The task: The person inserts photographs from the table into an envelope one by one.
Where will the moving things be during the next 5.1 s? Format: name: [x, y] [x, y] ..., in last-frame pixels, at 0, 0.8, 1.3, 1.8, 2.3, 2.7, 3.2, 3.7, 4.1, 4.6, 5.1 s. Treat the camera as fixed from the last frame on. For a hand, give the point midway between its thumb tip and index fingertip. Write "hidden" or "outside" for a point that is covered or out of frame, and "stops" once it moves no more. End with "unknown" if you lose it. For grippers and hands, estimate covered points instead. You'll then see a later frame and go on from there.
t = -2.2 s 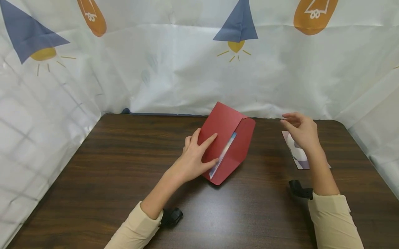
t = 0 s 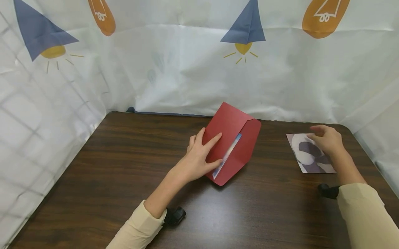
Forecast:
panda photograph: [310, 153] [310, 153] [310, 154] [309, 154] [305, 156] [299, 155] [293, 154] [289, 150] [285, 148] [282, 147] [279, 147]
right hand: [308, 131] [312, 133] [314, 134] [315, 133] [314, 135] [311, 136] [307, 134] [305, 131] [303, 131] [300, 130] [299, 131]

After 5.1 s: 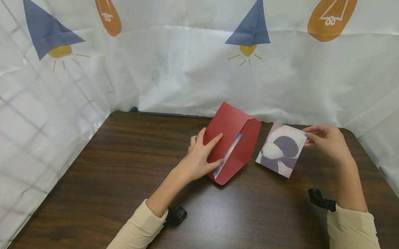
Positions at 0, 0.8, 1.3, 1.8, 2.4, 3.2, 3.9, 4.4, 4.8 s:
panda photograph: [282, 149] [278, 149] [276, 149] [272, 149] [263, 153] [257, 155] [252, 156] [248, 156] [245, 155]
right hand: [302, 134] [299, 132] [296, 131] [293, 131] [281, 133] [274, 134] [268, 135] [264, 136] [262, 136]

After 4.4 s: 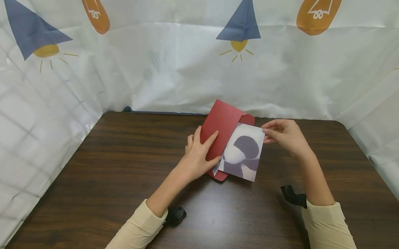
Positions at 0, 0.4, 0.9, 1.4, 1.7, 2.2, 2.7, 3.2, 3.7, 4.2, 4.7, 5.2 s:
red envelope: [225, 139] [226, 139] [226, 139] [226, 139] [227, 139] [228, 139] [230, 141] [231, 141] [231, 143] [231, 144] [224, 148] hidden
panda photograph: [243, 151] [239, 151] [237, 151] [234, 151] [232, 150] [231, 151] [231, 153] [231, 153] [232, 153] [232, 155] [225, 157] hidden
right hand: [258, 131] [255, 132] [251, 132] [246, 132] [245, 133] [241, 134] [240, 133] [239, 134] [238, 134] [240, 133] [244, 131] unknown

